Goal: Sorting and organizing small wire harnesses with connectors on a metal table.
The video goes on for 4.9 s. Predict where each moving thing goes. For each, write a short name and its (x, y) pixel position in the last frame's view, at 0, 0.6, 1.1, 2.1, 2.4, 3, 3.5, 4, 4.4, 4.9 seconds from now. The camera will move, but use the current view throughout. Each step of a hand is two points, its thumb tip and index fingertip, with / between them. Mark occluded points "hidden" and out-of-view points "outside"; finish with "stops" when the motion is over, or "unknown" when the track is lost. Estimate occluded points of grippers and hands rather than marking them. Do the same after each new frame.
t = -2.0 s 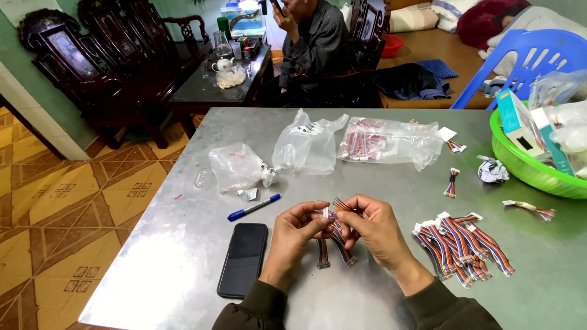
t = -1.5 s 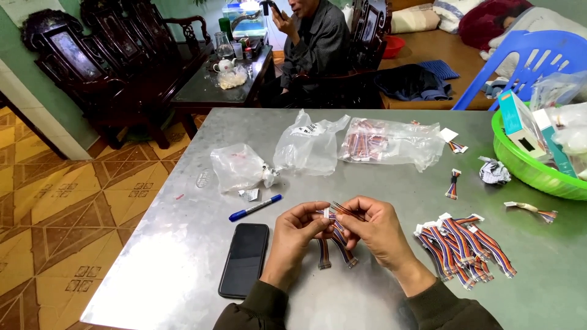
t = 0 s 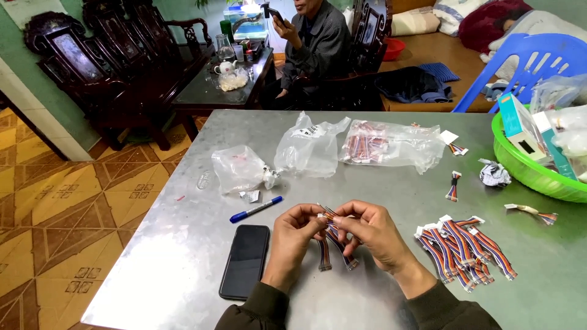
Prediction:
right hand: (333, 219)/(330, 222) (333, 219)/(336, 226) (334, 219)/(336, 223) (342, 216)/(343, 221) (342, 219)/(344, 223) (342, 218)/(343, 222) stops

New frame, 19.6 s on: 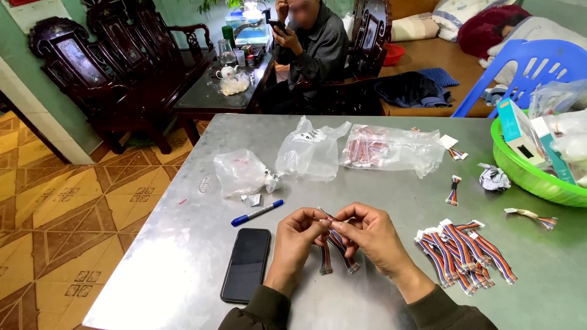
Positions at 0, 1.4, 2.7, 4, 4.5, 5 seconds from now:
right hand: (332, 224)/(333, 225) (335, 221)/(338, 226) (342, 219)/(346, 226) (340, 220)/(343, 227) stops

